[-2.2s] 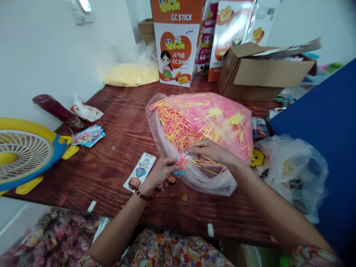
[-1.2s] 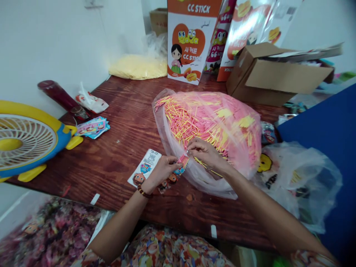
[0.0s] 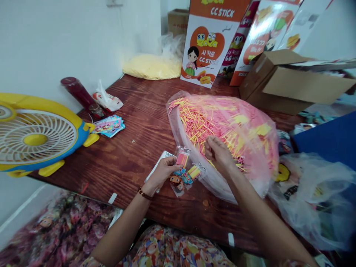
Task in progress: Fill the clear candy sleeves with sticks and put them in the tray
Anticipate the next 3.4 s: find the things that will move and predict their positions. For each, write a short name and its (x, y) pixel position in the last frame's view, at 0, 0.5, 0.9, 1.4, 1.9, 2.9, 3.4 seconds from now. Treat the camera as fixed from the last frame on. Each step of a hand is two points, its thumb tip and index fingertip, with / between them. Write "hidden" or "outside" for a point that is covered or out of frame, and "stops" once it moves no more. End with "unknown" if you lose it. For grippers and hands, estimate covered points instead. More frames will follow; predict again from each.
clear cartoon candy sleeve with pink sticks: (180, 165) (192, 172) (200, 174) (185, 175) (189, 177) (206, 171) (205, 171)
left hand: (185, 166)/(183, 165) (197, 173)/(194, 174) (207, 176)/(202, 171) (190, 177)/(186, 175) (189, 178)/(188, 166) (206, 174)/(210, 166) (206, 174)/(209, 167)
right hand: (207, 140)/(207, 142) (199, 154)/(200, 158) (235, 139)/(232, 142) (227, 154)/(226, 162) (238, 160)/(239, 165) (232, 164)/(230, 160) (234, 160)/(230, 159)

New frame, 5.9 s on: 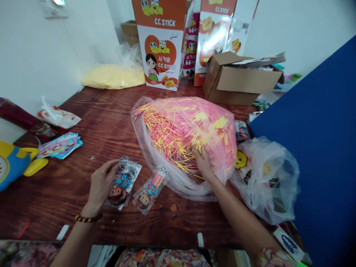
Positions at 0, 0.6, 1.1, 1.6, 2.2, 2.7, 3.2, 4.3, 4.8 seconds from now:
clear cartoon candy sleeve: (122, 182) (125, 183) (131, 178) (134, 181) (136, 182) (137, 183) (154, 186) (125, 184) (129, 183)
bunch of yellow candy sticks: hidden hidden hidden hidden hidden (202, 154) (197, 160) (177, 161) (166, 154)
left hand: (120, 165)/(122, 163) (125, 167)/(125, 165) (133, 166)/(130, 161) (138, 168)/(133, 167) (141, 170)/(137, 169) (141, 171)/(137, 168) (159, 170)/(156, 172) (126, 166)/(128, 166) (138, 165)/(136, 167)
right hand: (192, 149)/(191, 149) (191, 152)/(193, 155) (191, 152)/(189, 154) (203, 146)/(200, 149) (196, 160)/(192, 161) (196, 156)/(195, 155) (194, 152)/(193, 152) (177, 165)/(177, 168) (163, 157)/(164, 160)

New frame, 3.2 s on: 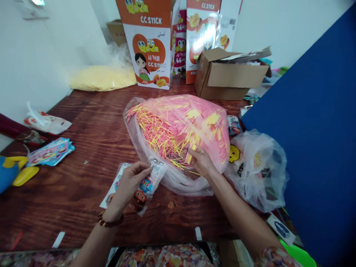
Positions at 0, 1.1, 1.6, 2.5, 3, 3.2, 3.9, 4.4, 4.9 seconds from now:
clear cartoon candy sleeve: (147, 185) (122, 185) (127, 183) (149, 180) (151, 178) (152, 177) (167, 165) (166, 162) (159, 160)
bunch of yellow candy sticks: (190, 156) (172, 159) (160, 152) (164, 149) (160, 159) (158, 164) (171, 157) (169, 155) (161, 152)
left hand: (153, 169)/(150, 171) (121, 167)/(123, 168) (131, 165)/(130, 168) (152, 169)/(153, 176) (153, 166)/(155, 169) (154, 165)/(156, 168) (171, 156)/(171, 155) (164, 152)/(167, 153) (155, 149)/(159, 146)
right hand: (187, 149)/(187, 149) (171, 162)/(171, 165) (156, 156)/(157, 159) (166, 136)/(161, 140) (155, 154)/(151, 154) (157, 153)/(152, 152) (183, 134)/(179, 134) (187, 140)/(186, 141) (170, 145)/(171, 149)

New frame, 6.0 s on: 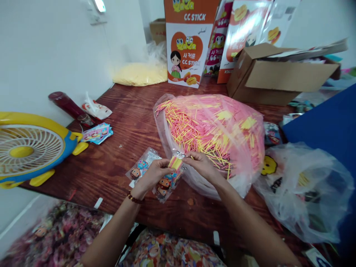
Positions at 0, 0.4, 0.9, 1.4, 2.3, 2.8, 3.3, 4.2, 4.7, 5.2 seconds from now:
clear cartoon candy sleeve: (170, 174) (172, 178) (170, 182) stops
clear cartoon candy sleeve: (142, 165) (142, 165) (147, 167) (148, 167) (142, 164) (143, 165) (149, 170) (175, 174) (177, 177) (180, 173)
bunch of yellow candy sticks: (175, 163) (175, 173) stops
bunch of yellow and pink candy sticks: hidden hidden hidden hidden hidden hidden (214, 150) (210, 149) (193, 153) (202, 150)
left hand: (177, 171)/(177, 169) (169, 182)/(170, 170) (146, 158)/(142, 153) (147, 157)/(144, 156) (145, 153)/(143, 154) (147, 155)/(142, 154) (150, 156)/(148, 157) (182, 160)/(177, 163) (185, 164)/(182, 171) (185, 163)/(183, 168)
right hand: (182, 160)/(186, 164) (185, 168)/(186, 170) (210, 145)/(206, 145) (207, 143)/(204, 143) (214, 152)/(207, 152) (213, 144)/(210, 143) (211, 153)/(212, 146) (207, 148)/(205, 151) (192, 155)/(193, 158) (209, 140)/(207, 139)

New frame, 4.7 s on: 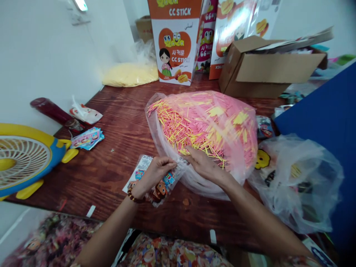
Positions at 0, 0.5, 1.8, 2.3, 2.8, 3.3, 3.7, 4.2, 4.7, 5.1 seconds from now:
clear cartoon candy sleeve: (168, 179) (171, 174) (174, 176) (175, 174) (175, 169) (169, 163) (163, 183) stops
bunch of yellow and pink candy sticks: (185, 152) (192, 149) (193, 148) (185, 150) (179, 160) (171, 159) (168, 176) stops
left hand: (177, 165)/(175, 171) (177, 164)/(176, 168) (177, 162)/(171, 172) (178, 160)/(177, 168) (179, 156)/(180, 159) (166, 155)/(170, 156) (163, 172)/(165, 168) (145, 163)/(144, 158) (143, 162)/(139, 159) (139, 160)/(138, 160)
right hand: (183, 155)/(185, 158) (198, 139)/(196, 138) (198, 139)/(196, 137) (186, 149)/(183, 148) (183, 156)/(177, 145) (179, 157)/(181, 161) (177, 171)/(178, 177) (207, 142)/(205, 141) (202, 139)/(201, 138) (204, 138)/(201, 139)

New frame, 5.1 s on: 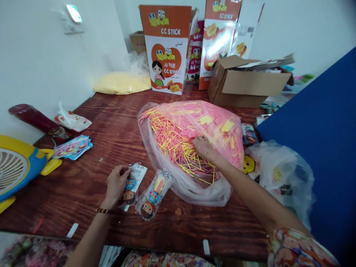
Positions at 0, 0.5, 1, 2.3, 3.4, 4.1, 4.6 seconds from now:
clear cartoon candy sleeve: (131, 183) (128, 182) (136, 181) (172, 184) (166, 181) (167, 179) (174, 174)
left hand: (130, 169)/(129, 169) (128, 165)/(127, 165) (138, 166)/(136, 166) (178, 169)/(172, 176) (174, 168)/(171, 176) (174, 165)/(175, 170) (180, 160)/(182, 162)
right hand: (196, 145)/(193, 146) (197, 150)/(196, 151) (195, 153)/(197, 156) (183, 165)/(184, 167) (189, 150)/(186, 149) (182, 155)/(177, 155) (187, 148)/(178, 147)

